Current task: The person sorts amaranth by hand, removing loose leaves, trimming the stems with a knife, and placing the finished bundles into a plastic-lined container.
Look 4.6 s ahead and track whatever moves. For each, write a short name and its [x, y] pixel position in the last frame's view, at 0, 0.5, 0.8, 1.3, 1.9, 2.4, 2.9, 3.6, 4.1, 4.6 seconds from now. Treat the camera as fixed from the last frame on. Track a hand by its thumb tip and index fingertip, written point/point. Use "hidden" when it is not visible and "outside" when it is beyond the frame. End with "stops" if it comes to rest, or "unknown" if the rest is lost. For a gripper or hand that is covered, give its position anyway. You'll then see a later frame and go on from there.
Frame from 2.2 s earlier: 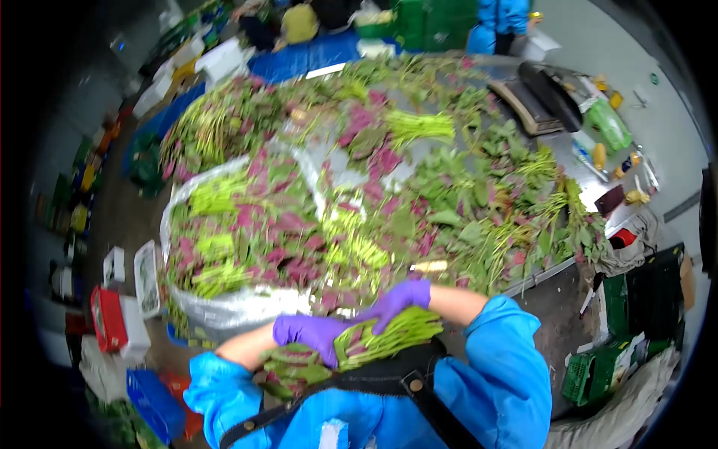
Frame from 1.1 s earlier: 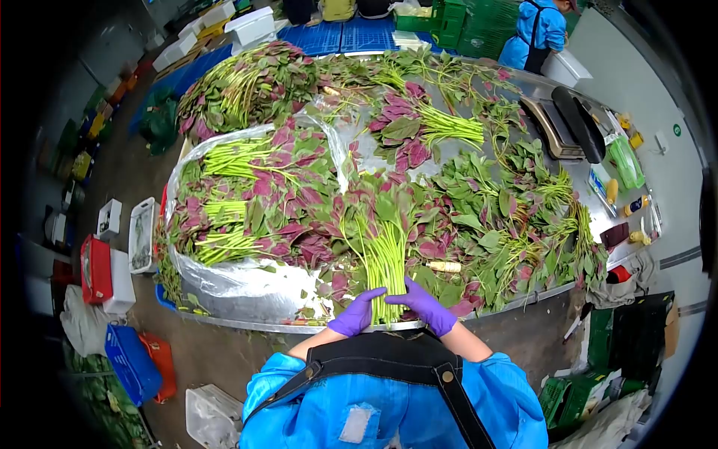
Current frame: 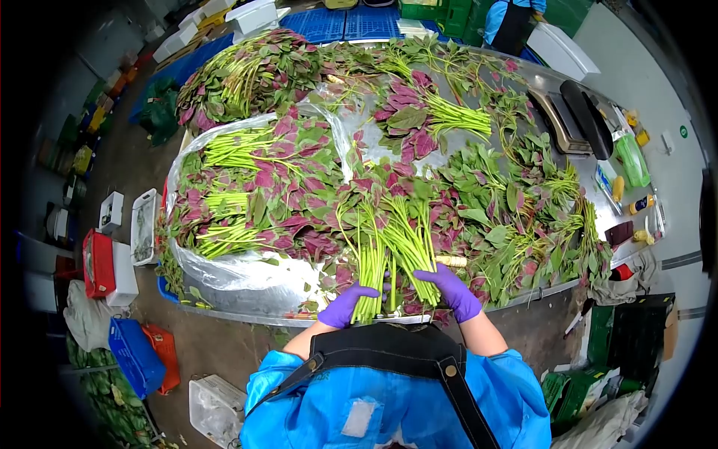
bunch of red-green amaranth: [390, 241] [390, 240] [404, 219] [410, 198] [387, 240] [385, 236] [384, 238] [390, 246] [399, 245] [420, 233]
left hand: [381, 293]/[390, 278] [392, 294]/[394, 282] [358, 292]/[361, 281] [362, 271]/[380, 248] [369, 287]/[385, 277] [380, 276]/[389, 276] [373, 282]/[383, 282] [378, 295]/[388, 290] [376, 294]/[378, 286] [328, 278]/[333, 278]
right hand: [413, 277]/[406, 269] [412, 287]/[408, 272] [487, 248]/[480, 240] [457, 248]/[453, 231] [408, 283]/[394, 273] [390, 295]/[388, 278] [394, 285]/[381, 281] [398, 299]/[392, 282] [416, 293]/[411, 272] [502, 251]/[492, 226]

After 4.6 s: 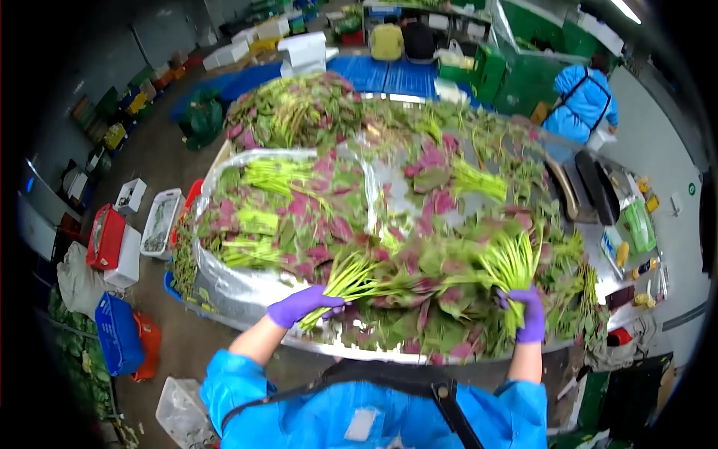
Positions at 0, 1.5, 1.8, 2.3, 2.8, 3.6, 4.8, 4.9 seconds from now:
bunch of red-green amaranth: [432, 275] [390, 284] [394, 285] [388, 284] stops
left hand: [344, 302]/[348, 305] [386, 329]/[411, 329] [386, 335]/[403, 332] [384, 328]/[407, 327] [383, 328]/[410, 328] [388, 333]/[408, 329] [395, 340]/[406, 337] [395, 337]/[410, 334]
right hand: [501, 296]/[495, 276] [401, 298]/[408, 286] [422, 355]/[417, 350] [397, 302]/[401, 293] [403, 305]/[405, 288] [419, 323]/[422, 311] [391, 337]/[390, 336] [423, 330]/[421, 325]

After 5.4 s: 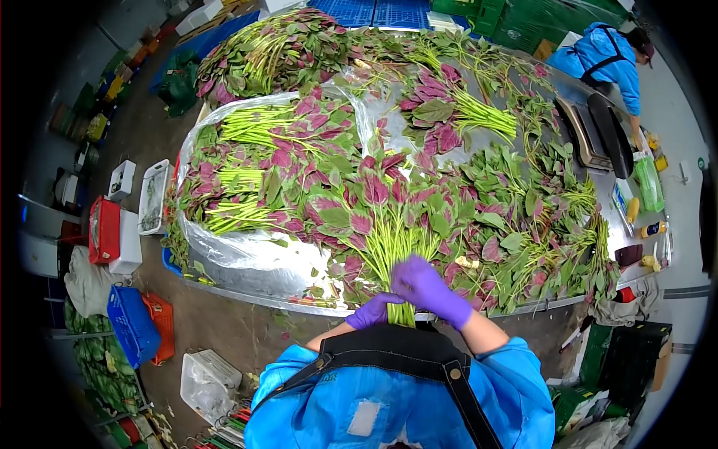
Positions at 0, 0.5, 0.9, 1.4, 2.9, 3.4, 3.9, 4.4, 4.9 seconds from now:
bunch of red-green amaranth: [394, 238] [400, 238] [400, 238] [400, 239] [399, 238] [399, 199] [396, 236] [403, 239] [401, 241]
left hand: [401, 301]/[417, 298] [401, 294]/[427, 283] [398, 293]/[424, 281] [399, 295]/[422, 285] [395, 295]/[421, 287] [405, 276]/[401, 245] [376, 281]/[379, 276] [388, 297]/[402, 291] [394, 307]/[405, 298]
right hand: [397, 283]/[402, 279] [426, 261]/[429, 247] [434, 250]/[439, 234] [436, 252]/[442, 246] [442, 312]/[442, 306] [390, 278]/[401, 242] [390, 270]/[377, 267] [407, 285]/[410, 295] [418, 299]/[419, 296]

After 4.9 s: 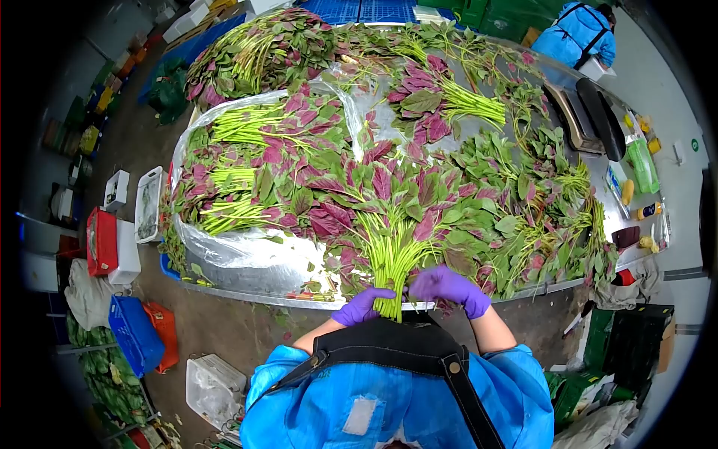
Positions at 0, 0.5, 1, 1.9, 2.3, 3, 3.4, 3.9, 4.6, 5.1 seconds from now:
bunch of red-green amaranth: [395, 230] [397, 227] [394, 228] [394, 230] [394, 231] [394, 233] [394, 228] [395, 228] [395, 225] [382, 203]
left hand: [392, 296]/[402, 287] [396, 298]/[402, 281] [396, 297]/[403, 281] [393, 298]/[401, 280] [395, 296]/[404, 281] [383, 291]/[395, 283] [396, 288]/[408, 280] [398, 285]/[412, 279] [401, 286]/[412, 280] [392, 288]/[392, 266]
right hand: [414, 287]/[416, 284] [401, 292]/[401, 292] [397, 259]/[404, 246] [405, 293]/[400, 288] [400, 277]/[400, 261] [414, 302]/[414, 295] [409, 268]/[414, 261] [422, 271]/[425, 262] [401, 277]/[411, 274] [390, 249]/[399, 215]

